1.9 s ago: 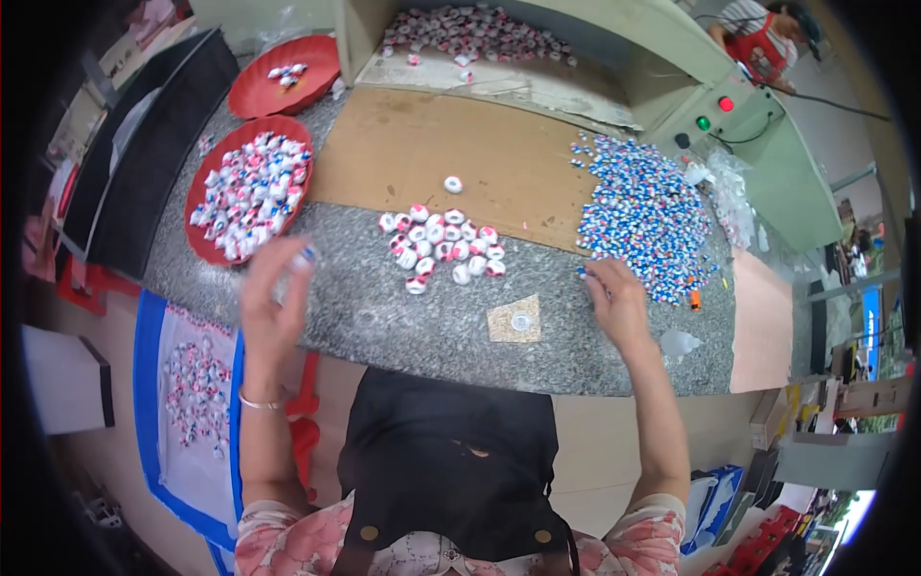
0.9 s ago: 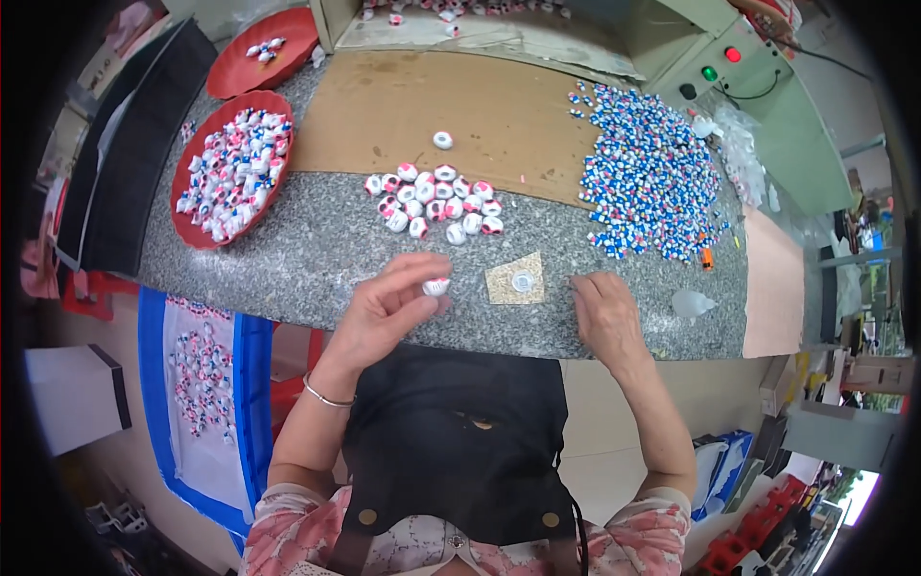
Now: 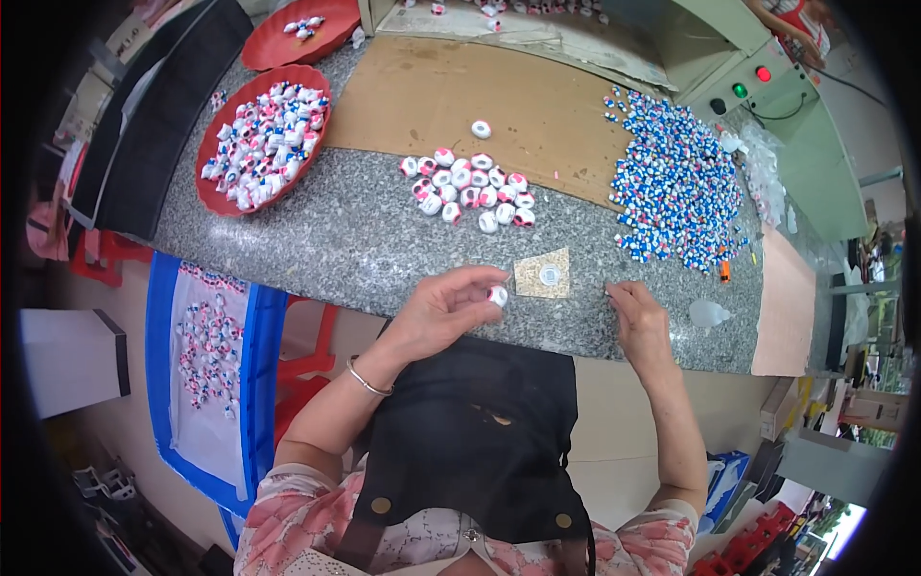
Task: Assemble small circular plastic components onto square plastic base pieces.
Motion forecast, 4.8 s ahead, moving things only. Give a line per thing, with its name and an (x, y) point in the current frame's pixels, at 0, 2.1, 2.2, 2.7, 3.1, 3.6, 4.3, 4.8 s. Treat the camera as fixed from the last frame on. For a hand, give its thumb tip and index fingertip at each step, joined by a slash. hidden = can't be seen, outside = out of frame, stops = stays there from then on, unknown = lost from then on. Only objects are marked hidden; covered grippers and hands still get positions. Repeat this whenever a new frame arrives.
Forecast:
white and pink plastic base: (497, 295) (491, 277) (385, 223) hidden hidden hidden hidden hidden
small blue plastic component: (607, 292) (505, 280) (398, 216) hidden hidden hidden hidden hidden
white and pink plastic base: (429, 204) (429, 204) (429, 204) (429, 204) (429, 204) (427, 205) (403, 196) (407, 209)
small blue plastic component: hidden hidden hidden hidden (602, 318) (598, 315) (589, 323) (607, 297)
left hand: (492, 310)/(506, 278) (496, 290)/(515, 273) (385, 233)/(393, 206) (345, 202)/(337, 179) (421, 230)/(419, 207) (410, 228)/(409, 199) (382, 210)/(382, 182) (407, 226)/(402, 191)
right hand: (610, 302)/(610, 287) (558, 292)/(555, 279) (609, 265)/(609, 252) (622, 248)/(618, 239) (592, 322)/(603, 316) (593, 320)/(602, 313) (583, 329)/(594, 320) (607, 304)/(611, 294)

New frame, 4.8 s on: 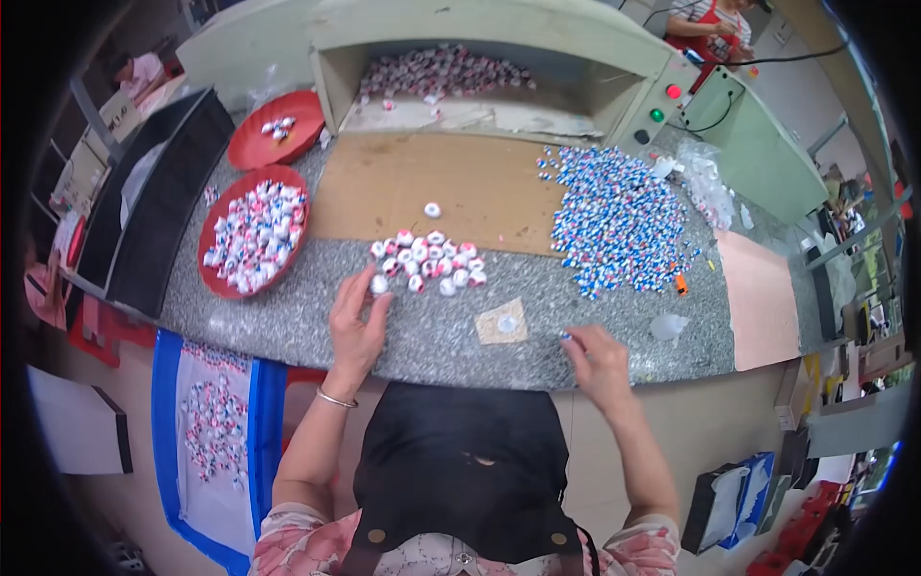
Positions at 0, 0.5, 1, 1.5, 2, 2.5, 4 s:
white and pink plastic base: (378, 284) (428, 327) (445, 321) (482, 336) (474, 353) hidden hidden
small blue plastic component: (566, 336) (525, 329) (514, 325) (507, 341) (488, 362) hidden hidden
white and pink plastic base: (432, 210) (432, 210) (432, 210) (432, 210) (432, 210) (432, 210) (451, 352)
small blue plastic component: hidden hidden hidden hidden hidden (554, 235) (527, 328)
left hand: (383, 300)/(375, 271) (438, 349)/(437, 317) (460, 343)/(459, 316) (485, 353)/(490, 326) (478, 366)/(496, 358) (265, 261)/(264, 237) (448, 363)/(459, 342)
right hand: (567, 342)/(569, 333) (536, 332)/(532, 325) (527, 329)/(514, 321) (513, 346)/(505, 337) (492, 368)/(484, 355) (566, 254)/(558, 246) (538, 331)/(531, 323)

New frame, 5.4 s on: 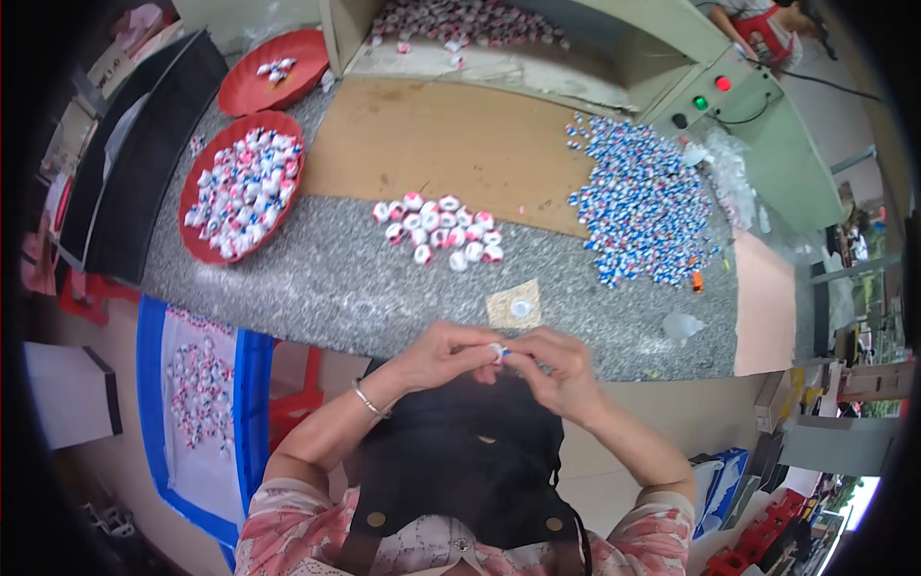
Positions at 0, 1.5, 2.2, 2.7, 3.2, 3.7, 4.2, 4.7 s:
white and pink plastic base: (422, 253) (440, 325) (477, 310) (504, 343) (449, 317) hidden hidden hidden
small blue plastic component: hidden (557, 303) (529, 300) (518, 343) (465, 314) hidden hidden hidden
white and pink plastic base: (458, 261) (458, 261) (458, 261) (458, 261) (458, 261) (458, 261) (450, 287) (442, 313)
small blue plastic component: hidden hidden hidden hidden hidden (597, 262) (585, 274) (568, 287)
left hand: (493, 354)/(513, 347) (439, 341)/(453, 311) (480, 327)/(481, 301) (500, 350)/(522, 330) (440, 323)/(453, 306) (298, 232)/(293, 206) (452, 274)/(458, 256) (446, 325)/(453, 292)
right hand: (510, 357)/(507, 346) (565, 304)/(565, 297) (541, 308)/(534, 299) (525, 346)/(519, 332) (540, 327)/(535, 313) (611, 267)/(602, 261) (587, 282)/(584, 273) (574, 307)/(567, 295)

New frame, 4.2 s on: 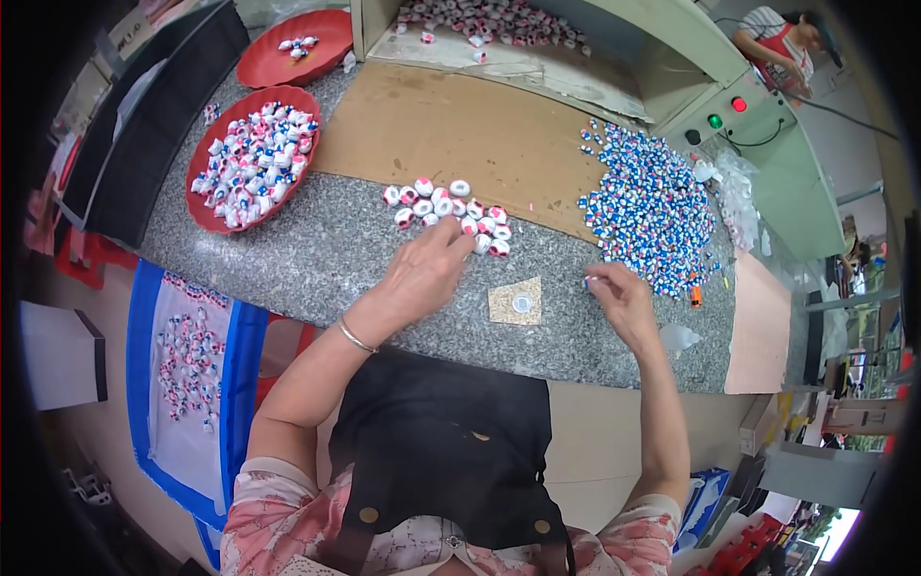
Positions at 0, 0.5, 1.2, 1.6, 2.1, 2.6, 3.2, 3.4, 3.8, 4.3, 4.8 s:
white and pink plastic base: (458, 276) (449, 302) (454, 321) (465, 322) (499, 317) (510, 348) hidden hidden hidden hidden hidden
small blue plastic component: (590, 279) (573, 290) (544, 308) (528, 300) (526, 313) (520, 348) hidden hidden hidden hidden hidden
white and pink plastic base: (404, 217) (404, 217) (404, 217) (404, 217) (404, 217) (404, 217) (404, 217) (404, 217) (424, 254) (449, 301) (449, 310)
left hand: (460, 265)/(468, 247) (451, 315)/(461, 282) (453, 335)/(469, 309) (464, 338)/(480, 310) (499, 331)/(505, 307) (504, 349)/(524, 344) (254, 203)/(250, 181) (270, 205)/(261, 182) (414, 229)/(412, 211) (445, 321)/(458, 292) (450, 327)/(459, 300)
right hand: (591, 287)/(589, 278) (576, 310)/(571, 297) (553, 313)/(549, 301) (542, 306)/(533, 297) (530, 320)/(525, 308) (520, 354)/(518, 344) (614, 303)/(615, 296) (619, 298)/(619, 290) (621, 305)/(621, 300) (571, 308)/(570, 295) (579, 305)/(573, 295)

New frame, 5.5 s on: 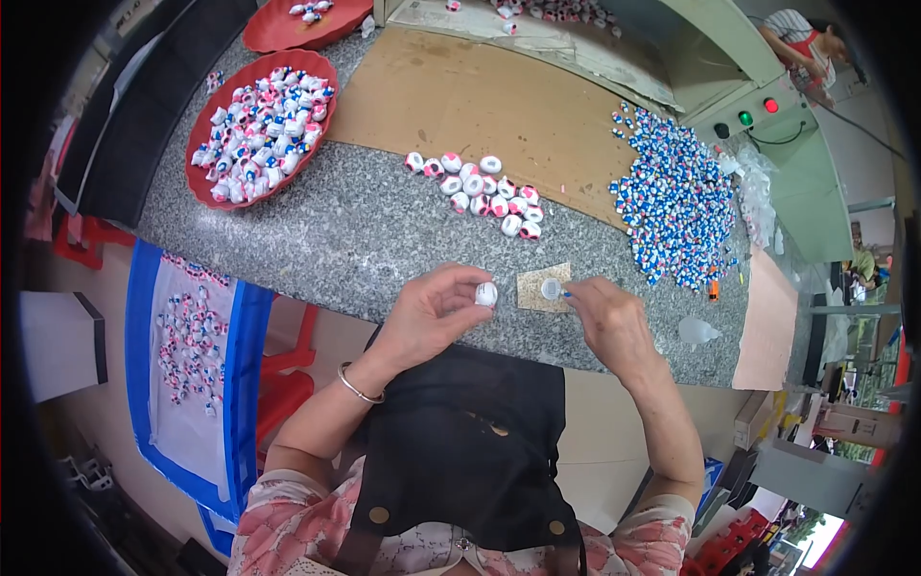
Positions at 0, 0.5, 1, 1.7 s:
white and pink plastic base: (485, 294) (513, 292) (538, 325) (323, 186)
small blue plastic component: (566, 294) (558, 290) (548, 326) (335, 175)
left hand: (484, 314)/(491, 282) (509, 308)/(518, 282) (531, 330)/(548, 314) (325, 197)/(327, 173)
right hand: (576, 299)/(573, 287) (570, 297)/(564, 289) (553, 329)/(547, 318) (623, 227)/(619, 214)

